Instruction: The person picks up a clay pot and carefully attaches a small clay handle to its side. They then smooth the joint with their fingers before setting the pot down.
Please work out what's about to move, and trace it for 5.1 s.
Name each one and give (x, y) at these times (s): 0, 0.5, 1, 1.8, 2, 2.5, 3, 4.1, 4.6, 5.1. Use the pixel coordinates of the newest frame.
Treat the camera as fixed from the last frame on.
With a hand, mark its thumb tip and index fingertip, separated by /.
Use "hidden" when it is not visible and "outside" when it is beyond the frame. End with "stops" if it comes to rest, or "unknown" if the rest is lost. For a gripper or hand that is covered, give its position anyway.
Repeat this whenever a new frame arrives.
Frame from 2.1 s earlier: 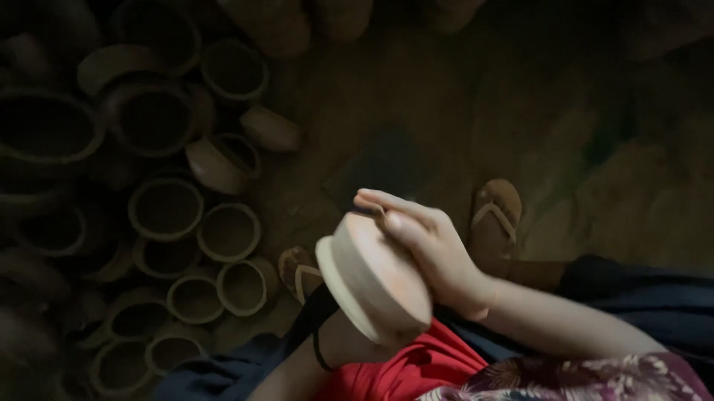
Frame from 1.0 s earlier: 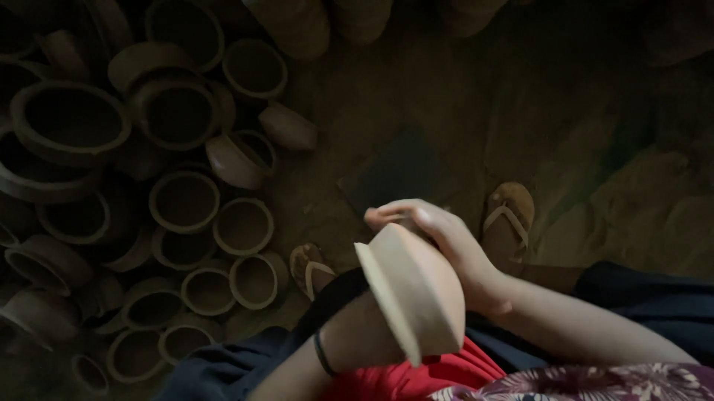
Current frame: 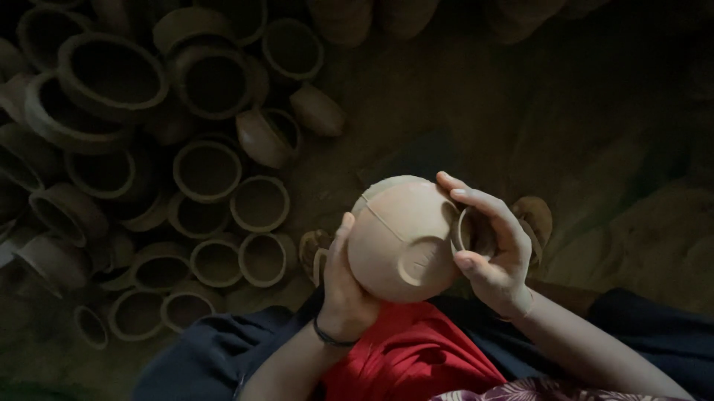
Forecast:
small rounded clay pot: (404, 238) (436, 238) (403, 239) (400, 235) (394, 233) (386, 229) (396, 225) (406, 229) (414, 232) (424, 241)
small ring-shaped scraper: (471, 236) (486, 178) (422, 270) (416, 271) (412, 262) (441, 270) (411, 256) (414, 267) (437, 272) (468, 213)
left hand: (339, 218)/(385, 205) (375, 236)/(388, 262) (368, 256)/(408, 269) (380, 246)/(405, 267) (371, 240)/(397, 256) (354, 226)/(373, 241) (365, 212)/(381, 220) (374, 218)/(384, 252) (371, 210)/(400, 212) (384, 246)/(409, 263)
right hand: (456, 260)/(454, 193) (490, 186)/(458, 170) (412, 273)/(412, 228) (401, 269)/(406, 228) (398, 265)/(397, 225) (421, 276)/(429, 234) (408, 261)/(405, 221) (398, 261)/(408, 228) (419, 269)/(431, 241) (445, 224)/(465, 196)

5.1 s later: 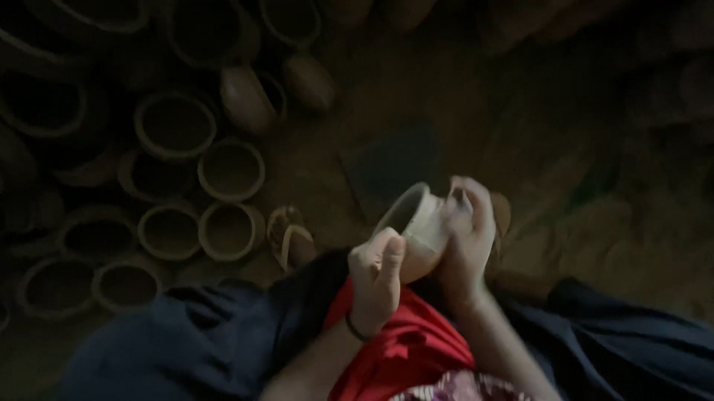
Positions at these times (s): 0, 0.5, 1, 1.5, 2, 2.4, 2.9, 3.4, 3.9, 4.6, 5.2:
small rounded clay pot: (415, 232) (433, 236) (437, 248) (412, 229) (417, 232) (413, 224) (411, 227) (418, 220) (415, 217) (373, 208) (382, 212)
small ring-shaped scraper: (459, 209) (505, 232) (484, 202) (435, 255) (446, 263) (431, 260) (416, 261) (413, 255) (412, 248) (439, 248) (421, 255)
left hand: (380, 232)/(398, 253) (424, 252)/(416, 256) (411, 248)/(401, 263) (393, 229)/(402, 248) (389, 224)/(399, 247) (394, 227)/(397, 250) (381, 230)/(397, 242) (377, 216)/(389, 242) (373, 215)/(385, 246) (332, 183)/(346, 218) (351, 201)/(361, 225)
right hand: (435, 218)/(456, 193) (504, 233)/(532, 190) (487, 202)/(466, 193) (420, 256)/(435, 212) (435, 262)/(474, 229) (412, 259)/(430, 222) (400, 254)/(420, 223) (395, 253)/(426, 220) (391, 251)/(419, 214) (418, 251)/(437, 212) (403, 250)/(413, 218)

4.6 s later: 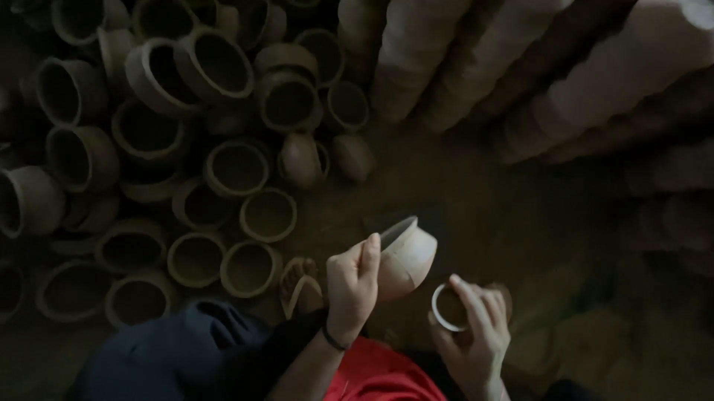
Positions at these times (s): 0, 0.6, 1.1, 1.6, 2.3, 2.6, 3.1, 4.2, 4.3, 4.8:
small rounded clay pot: (402, 258) (412, 261) (412, 251) (429, 266) (420, 268) (433, 269) (410, 271) (408, 273) (409, 275) (416, 278)
small ring-shaped scraper: (453, 306) (440, 304) (427, 281) (438, 299) (437, 310) (478, 256) (459, 286) (442, 301) (438, 296) (427, 302)
left hand: (373, 229)/(375, 262) (389, 246)/(391, 270) (401, 248)/(401, 267) (407, 251)/(402, 280) (386, 237)/(402, 254) (410, 264)/(401, 295) (406, 259)/(421, 263) (393, 255)/(420, 262) (394, 254)/(420, 258) (406, 255)/(436, 261)
right hand: (433, 306)/(457, 273) (424, 298)/(440, 270) (417, 294)/(432, 250) (417, 300)/(449, 269) (415, 310)/(445, 287) (459, 252)/(471, 233) (444, 280)/(461, 257) (420, 302)/(444, 270) (419, 299)/(437, 267) (406, 304)/(423, 270)

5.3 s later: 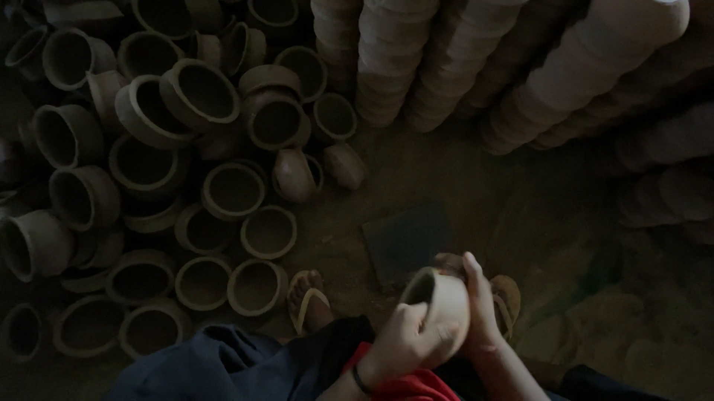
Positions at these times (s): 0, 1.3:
small rounded clay pot: (437, 310) (414, 306)
small ring-shaped scraper: (451, 265) (438, 343)
left hand: (438, 304)/(444, 317) (384, 289)/(407, 290)
right hand: (467, 260)/(445, 255) (411, 358)/(438, 310)

